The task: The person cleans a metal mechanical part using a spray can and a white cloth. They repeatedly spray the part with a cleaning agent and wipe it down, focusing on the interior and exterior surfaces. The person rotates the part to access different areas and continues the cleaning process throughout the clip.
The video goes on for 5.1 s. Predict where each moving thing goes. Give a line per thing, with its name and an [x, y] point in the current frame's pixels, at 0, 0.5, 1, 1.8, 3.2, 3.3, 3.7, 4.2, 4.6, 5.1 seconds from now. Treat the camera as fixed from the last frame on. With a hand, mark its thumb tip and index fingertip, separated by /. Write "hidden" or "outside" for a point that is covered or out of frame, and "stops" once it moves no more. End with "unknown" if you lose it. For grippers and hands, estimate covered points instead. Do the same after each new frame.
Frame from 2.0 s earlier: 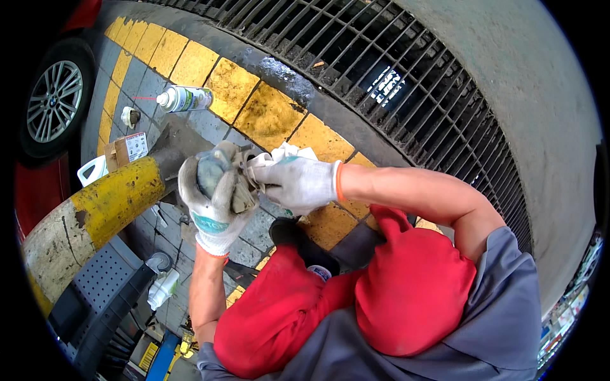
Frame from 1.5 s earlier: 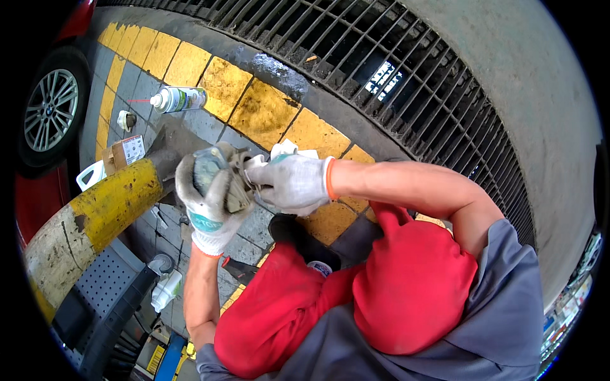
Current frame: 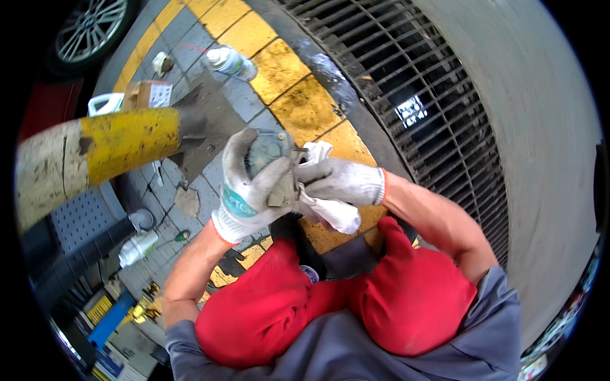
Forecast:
metal throttle body: [273, 170] [315, 153] [337, 159] [342, 162] [309, 178] [308, 176] [295, 170] [306, 176] [308, 178] [300, 168]
stained white cloth: [324, 195] [338, 202] [359, 217] [382, 210] [360, 218] [355, 218] [356, 215] [350, 212] [354, 215] [345, 200]
left hand: [285, 190]/[287, 154] [315, 174]/[292, 109] [302, 168]/[292, 105] [327, 200]/[291, 112] [302, 198]/[280, 140] [299, 193]/[276, 141] [300, 203]/[260, 136] [305, 199]/[274, 147] [303, 202]/[276, 148] [292, 184]/[262, 142]
right hand: [306, 202]/[311, 205] [312, 204]/[293, 191] [326, 207]/[313, 181] [345, 229]/[331, 192] [333, 208]/[322, 209] [329, 200]/[318, 200] [338, 194]/[321, 197] [338, 186]/[322, 198] [341, 192]/[329, 200] [334, 173]/[322, 165]

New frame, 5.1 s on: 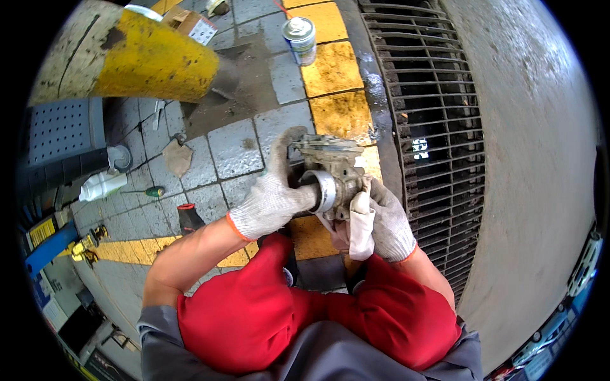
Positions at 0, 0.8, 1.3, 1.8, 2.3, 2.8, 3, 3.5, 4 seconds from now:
metal throttle body: [330, 175] [326, 186] [308, 173] [232, 144] [233, 156] [234, 158] [237, 157] [251, 173] [247, 154]
stained white cloth: [356, 221] [352, 231] [349, 216] [350, 189] [345, 186] [351, 199] [357, 192] [333, 193] [348, 182]
left hand: [319, 188]/[299, 133] [324, 210]/[308, 141] [304, 198]/[281, 122] [192, 147]/[224, 129] [188, 148]/[243, 123] [204, 141]/[256, 113] [205, 133]/[259, 103] [218, 171]/[265, 140] [215, 181]/[249, 140]
right hand: [357, 192]/[345, 180] [348, 214]/[334, 214] [343, 214]/[333, 207] [357, 203]/[345, 181] [349, 192]/[361, 173] [345, 207]/[342, 186] [346, 202]/[351, 184] [321, 251]/[301, 235] [317, 243]/[302, 228]

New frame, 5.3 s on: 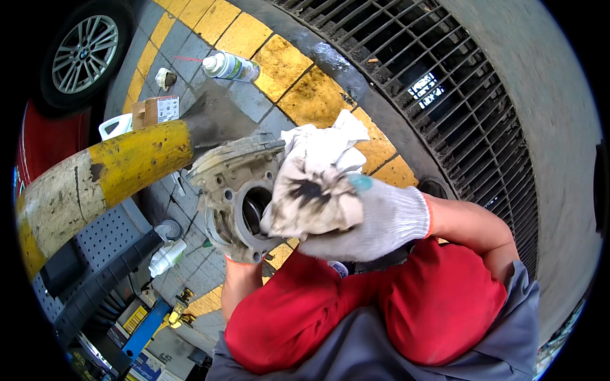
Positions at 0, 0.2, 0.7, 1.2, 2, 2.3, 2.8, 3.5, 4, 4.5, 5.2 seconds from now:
metal throttle body: [236, 193] [228, 191] [238, 188] [243, 191] [277, 186] [280, 197] [283, 180] [280, 186] [268, 186] [271, 193] [272, 177]
stained white cloth: [317, 176] [337, 156] [333, 191] [353, 187] [343, 156] [358, 162] [351, 157] [353, 156] [360, 161] [360, 160] [352, 154]
left hand: [226, 207]/[241, 170] [202, 207]/[225, 162] [199, 192]/[230, 159] [199, 198]/[243, 155] [252, 198]/[281, 174] [233, 200]/[272, 170] [247, 184]/[283, 168] [243, 193]/[279, 175] [244, 195]/[270, 173] [243, 215]/[271, 181] [244, 185]/[278, 166]
right hand: [318, 246]/[305, 234] [343, 215]/[326, 197] [354, 198]/[347, 201] [362, 160]/[360, 153] [323, 227]/[307, 201] [326, 251]/[313, 229] [321, 212]/[311, 192] [321, 228]/[312, 204] [317, 246]/[305, 220] [312, 248]/[296, 229] [308, 218]/[309, 195]

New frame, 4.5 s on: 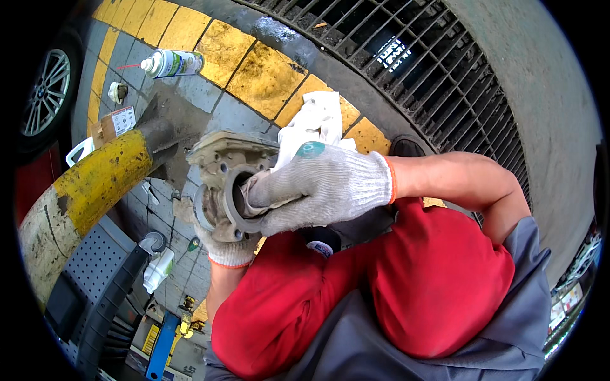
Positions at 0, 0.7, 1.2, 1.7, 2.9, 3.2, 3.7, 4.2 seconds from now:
metal throttle body: [229, 184] [225, 166] [215, 167] [215, 168] [180, 190] [179, 194] [213, 163] [253, 138]
stained white cloth: [313, 129] [302, 124] [305, 118] [307, 117] [299, 173] [311, 155] [299, 180] [299, 180]
left hand: [204, 213]/[229, 170] [198, 182]/[230, 154] [187, 184]/[215, 154] [192, 187]/[213, 156] [159, 221]/[172, 175] [157, 216]/[176, 168] [202, 188]/[173, 153] [255, 165]/[195, 123]
right hand: [275, 235]/[256, 218] [267, 203]/[263, 178] [257, 202]/[244, 174] [260, 204]/[246, 178] [292, 130]/[272, 153] [297, 147]/[302, 124] [292, 150]/[279, 96] [274, 150]/[274, 101]

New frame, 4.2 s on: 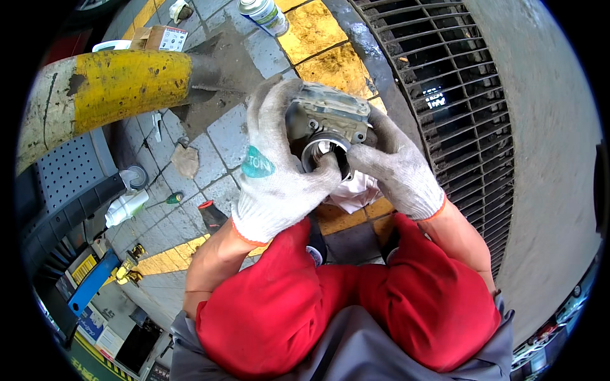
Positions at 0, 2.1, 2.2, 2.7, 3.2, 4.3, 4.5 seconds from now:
metal throttle body: [327, 128] [342, 130] [341, 130] [325, 140] [322, 144] [350, 123] [347, 124]
left hand: [312, 152]/[286, 80] [285, 150]/[278, 83] [279, 141]/[277, 83] [313, 181]/[268, 93] [314, 185]/[264, 100] [305, 92]/[300, 78] [294, 98]/[295, 86]
right hand: [348, 150]/[352, 104] [391, 120]/[351, 112] [389, 123]/[351, 117] [366, 136]/[349, 156] [367, 134]/[340, 142] [383, 103]/[331, 126] [382, 107]/[333, 131]

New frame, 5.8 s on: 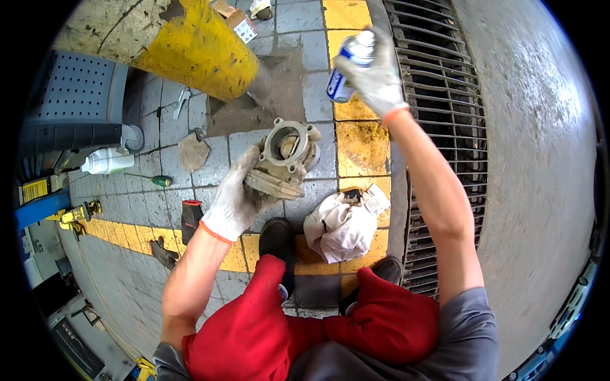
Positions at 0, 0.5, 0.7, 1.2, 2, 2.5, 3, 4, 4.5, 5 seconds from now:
metal throttle body: [283, 158] [321, 155] [325, 148] [325, 145] [336, 131] [339, 124] [339, 118] [343, 116] [345, 121] [336, 123]
spray can with red straw: [350, 67] [394, 213] [372, 219] [349, 205] [350, 189] [359, 182] [367, 178] [371, 182] [370, 185] [365, 189]
left hand: [254, 144]/[282, 143] [318, 153]/[290, 132] [329, 153]/[300, 124] [329, 156]/[301, 121] [353, 127]/[322, 96] [359, 119]/[328, 83] [365, 106]/[331, 77] [370, 108]/[337, 78] [369, 115]/[339, 82] [353, 122]/[330, 88]
right hand: [338, 64]/[371, 32] [381, 223]/[398, 187] [360, 227]/[374, 198] [344, 215]/[350, 183] [344, 202]/[349, 169] [353, 192]/[361, 159] [359, 185]/[369, 153] [361, 189]/[375, 160] [358, 194]/[373, 163] [355, 199]/[367, 169]

